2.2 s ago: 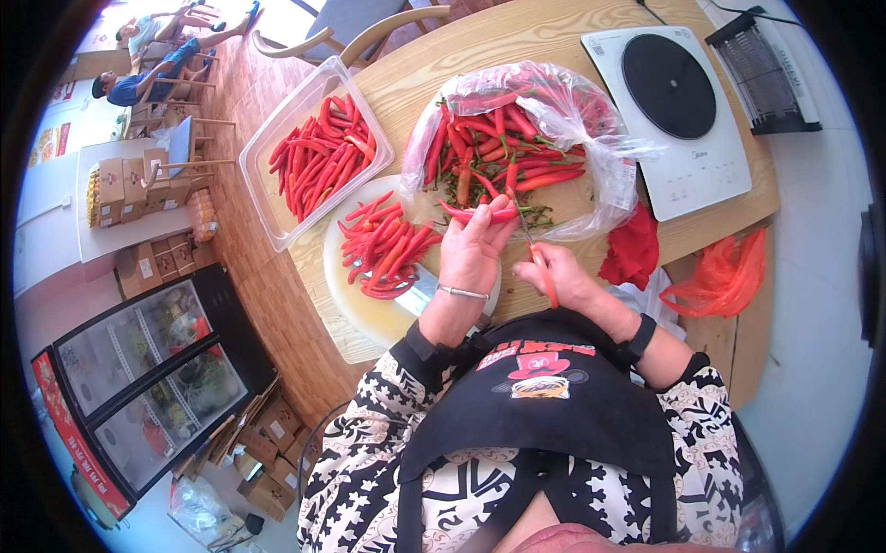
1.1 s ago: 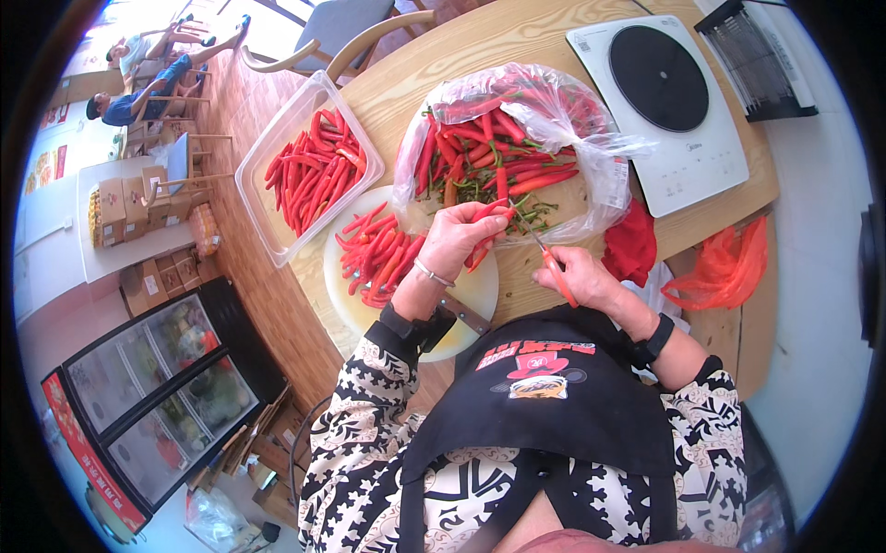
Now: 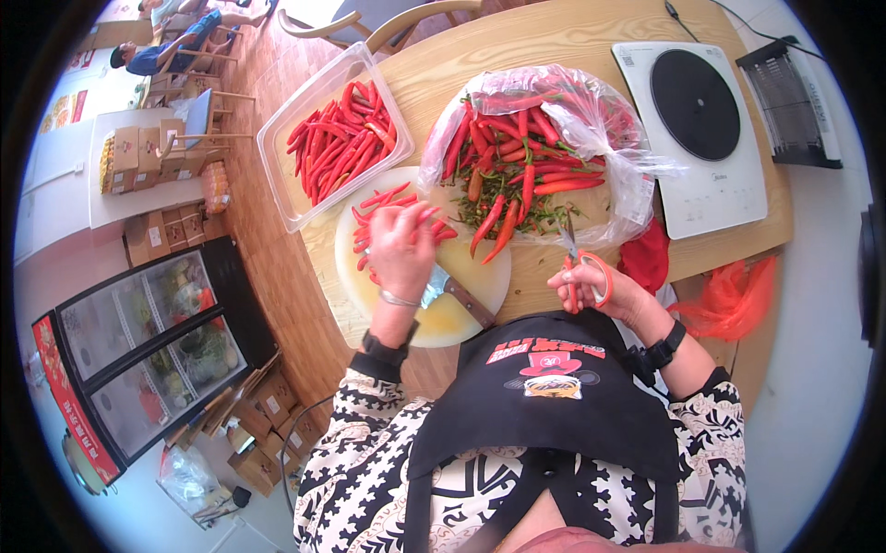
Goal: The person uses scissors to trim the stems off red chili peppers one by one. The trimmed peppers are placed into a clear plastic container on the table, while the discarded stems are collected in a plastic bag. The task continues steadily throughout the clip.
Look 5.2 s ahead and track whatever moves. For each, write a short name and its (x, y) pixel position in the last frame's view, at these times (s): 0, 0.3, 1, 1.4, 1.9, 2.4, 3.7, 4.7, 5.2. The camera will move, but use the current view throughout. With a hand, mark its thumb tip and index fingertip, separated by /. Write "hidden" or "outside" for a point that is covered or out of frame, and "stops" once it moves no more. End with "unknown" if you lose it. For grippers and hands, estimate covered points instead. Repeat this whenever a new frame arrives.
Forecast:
orange-handled scissors: (576, 261) (582, 252) (579, 260) (581, 267) (599, 260) (596, 257) (578, 264) (591, 259) (559, 264)
handful of red chili peppers: hidden (564, 214) (541, 216) (540, 222) (546, 208) (551, 196) (555, 198) (572, 189) (511, 205)
left hand: (428, 216)/(426, 204) (570, 216)/(566, 208) (545, 221)/(546, 206) (540, 230)/(543, 221) (563, 194)/(558, 182) (547, 189)/(545, 169) (552, 207)/(551, 195) (562, 197)/(551, 183) (522, 203)/(524, 194)
right hand: (571, 271)/(551, 277) (572, 264)/(553, 268) (566, 272)/(574, 267) (567, 279)/(577, 290) (584, 269)/(584, 288) (579, 267)/(578, 282) (564, 273)/(571, 269) (575, 271)/(575, 286) (541, 282)/(544, 288)

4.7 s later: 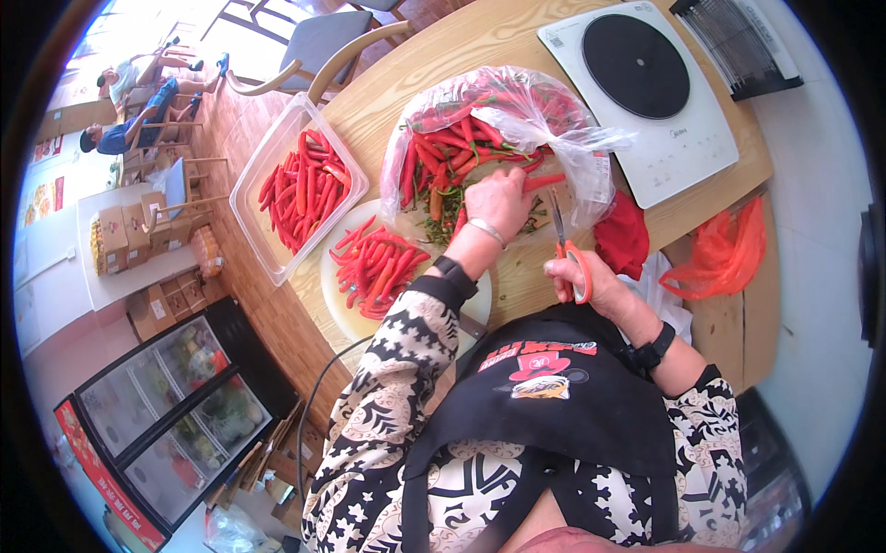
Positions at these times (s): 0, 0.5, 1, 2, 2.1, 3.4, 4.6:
orange-handled scissors: (565, 249) (534, 262) (536, 259) (544, 247) (544, 247) (558, 237) (571, 250)
handful of red chili peppers: (534, 184) (471, 215) (481, 227) hidden hidden hidden hidden
handful of red chili peppers: hidden hidden hidden (435, 147) (433, 150) (486, 190) (509, 184)
left hand: (526, 194)/(513, 183) (481, 211)/(483, 201) (486, 227)/(494, 216) (456, 136)/(455, 148) (453, 139)/(454, 148) (508, 176)/(506, 185) (507, 152)/(509, 157)
right hand: (550, 265)/(555, 279) (519, 284)/(524, 288) (521, 277)/(530, 289) (524, 262)/(534, 273) (524, 262)/(534, 273) (544, 250)/(544, 262) (553, 269)/(561, 278)

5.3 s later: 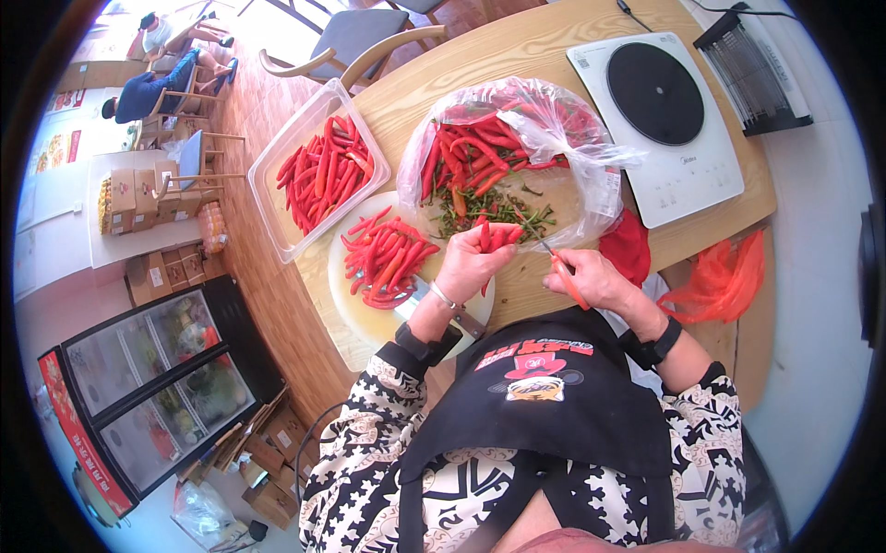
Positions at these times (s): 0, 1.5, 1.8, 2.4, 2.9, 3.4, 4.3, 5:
orange-handled scissors: (559, 267) (563, 256) (556, 275) (560, 261) (563, 266) (565, 257) (540, 268) (565, 251)
handful of red chili peppers: hidden hidden (509, 191) (524, 218) (518, 215) (524, 226) (477, 217) (289, 187)
left hand: (514, 248)/(516, 230) (502, 182)/(501, 170) (521, 198)/(519, 183) (541, 224)/(538, 195) (523, 222)/(522, 203) (527, 230)/(523, 223) (486, 212)/(491, 210) (315, 179)/(314, 177)
right hand: (546, 282)/(559, 276) (549, 275)/(544, 280) (546, 280)/(553, 269) (547, 275)/(544, 293) (545, 281)/(556, 286) (555, 273)/(567, 291) (525, 288)/(530, 294) (552, 260)/(550, 274)

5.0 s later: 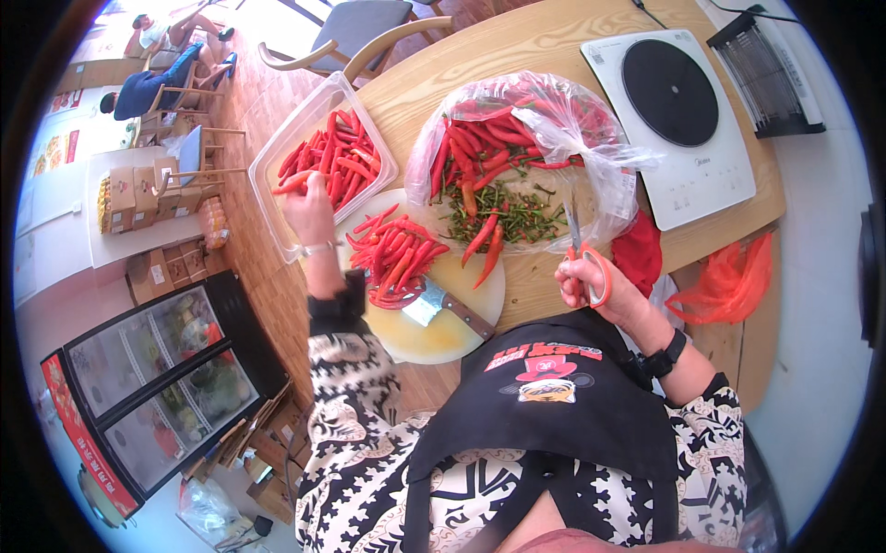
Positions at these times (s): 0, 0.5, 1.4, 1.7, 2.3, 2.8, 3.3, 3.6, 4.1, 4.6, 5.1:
orange-handled scissors: (580, 253) (573, 254) (565, 268) (561, 266) (563, 261) (562, 260) (559, 267) (568, 265) (569, 276) (559, 269) (579, 253)
red chili pepper: hidden hidden (523, 212) (523, 218) (466, 165) (380, 225) hidden hidden hidden hidden hidden
handful of red chili peppers: hidden hidden hidden hidden hidden hidden hidden hidden (525, 208) (513, 232) (472, 165)
left hand: (322, 174)/(320, 172) (495, 181)/(481, 166) (518, 224)/(521, 204) (517, 226)/(518, 212) (484, 164)/(476, 170) (388, 230)/(389, 221) (408, 260)/(392, 230) (511, 224)/(520, 213) (533, 217)/(532, 206) (524, 236)/(518, 230) (492, 163)/(479, 169)
right hand: (567, 263)/(564, 276) (559, 269)/(557, 282) (542, 275)/(551, 276) (544, 278)/(554, 289) (548, 278)/(551, 289) (543, 281)/(548, 286) (542, 284)/(550, 289) (548, 283)/(556, 291) (551, 287)/(560, 285) (551, 280)/(564, 270) (563, 263)/(564, 278)

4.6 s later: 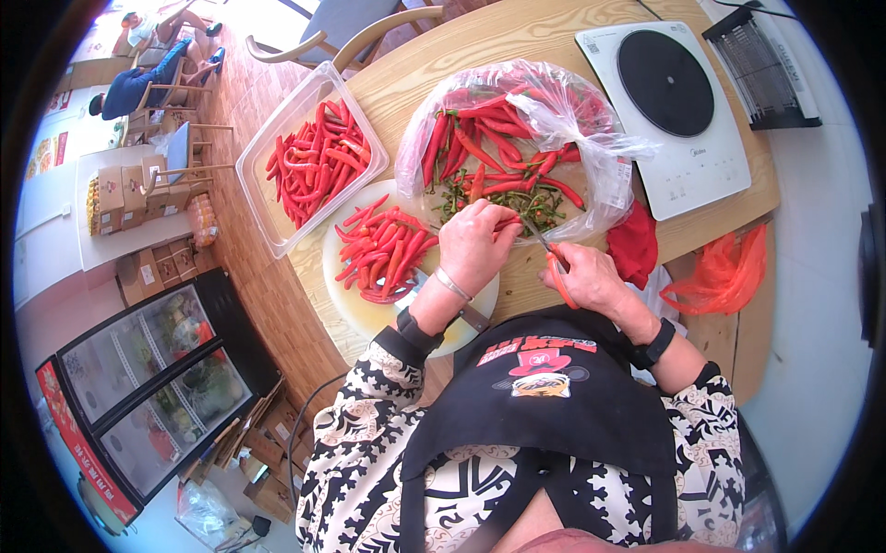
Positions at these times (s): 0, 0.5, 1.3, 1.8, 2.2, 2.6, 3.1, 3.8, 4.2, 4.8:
orange-handled scissors: (552, 260) (573, 244) (553, 258) (563, 259) (565, 258) (575, 262) (550, 276) (569, 266) (569, 260) (562, 257)
handful of red chili peppers: (505, 223) (461, 156) (501, 225) (391, 237) hidden hidden hidden hidden hidden hidden
handful of red chili peppers: hidden hidden hidden hidden hidden hidden (504, 236) (535, 228) (526, 226) (511, 221)
left hand: (516, 227)/(510, 221) (481, 154)/(468, 160) (503, 239)/(500, 228) (400, 249)/(393, 239) (425, 213)/(420, 193) (544, 187)/(536, 170) (514, 243)/(504, 243) (543, 240)/(540, 243) (513, 161)/(502, 152) (498, 239)/(492, 226)
right hand: (545, 271)/(558, 261) (557, 254)/(558, 269) (532, 274)/(542, 274) (550, 276)/(561, 289) (550, 274)/(561, 289) (555, 278)/(564, 287) (537, 294)/(547, 283) (556, 279)/(564, 297) (551, 276)/(556, 287) (539, 269)/(544, 270)

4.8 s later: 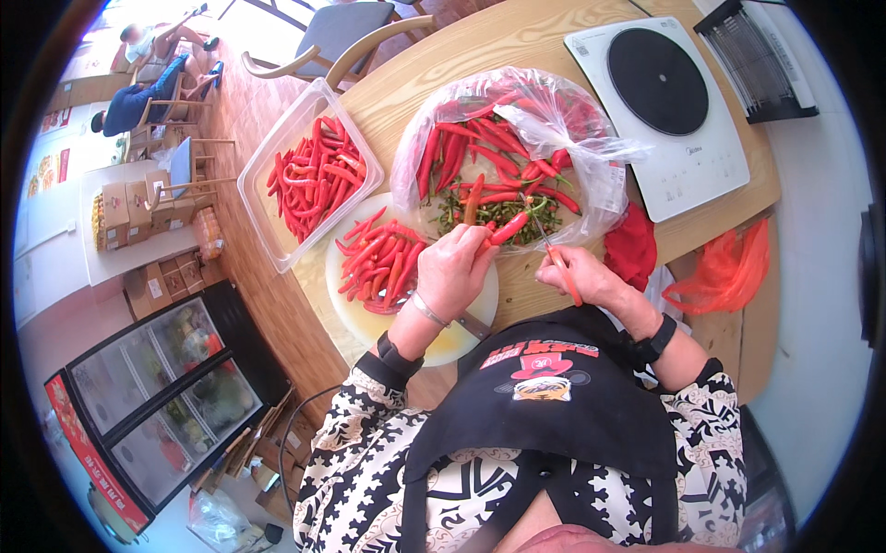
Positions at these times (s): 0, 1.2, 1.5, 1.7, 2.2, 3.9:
handful of red chili peppers: (505, 231) (315, 223) (308, 206) hidden hidden hidden
left hand: (493, 249)/(487, 237) (324, 223)/(314, 218) (311, 211)/(304, 207) (312, 204)/(298, 191) (517, 191)/(517, 182) (482, 190)/(479, 179)
right hand: (537, 276)/(542, 277) (558, 273)/(559, 282) (553, 281)/(557, 291) (553, 283)/(546, 285) (555, 270)/(554, 279) (539, 285)/(544, 288)

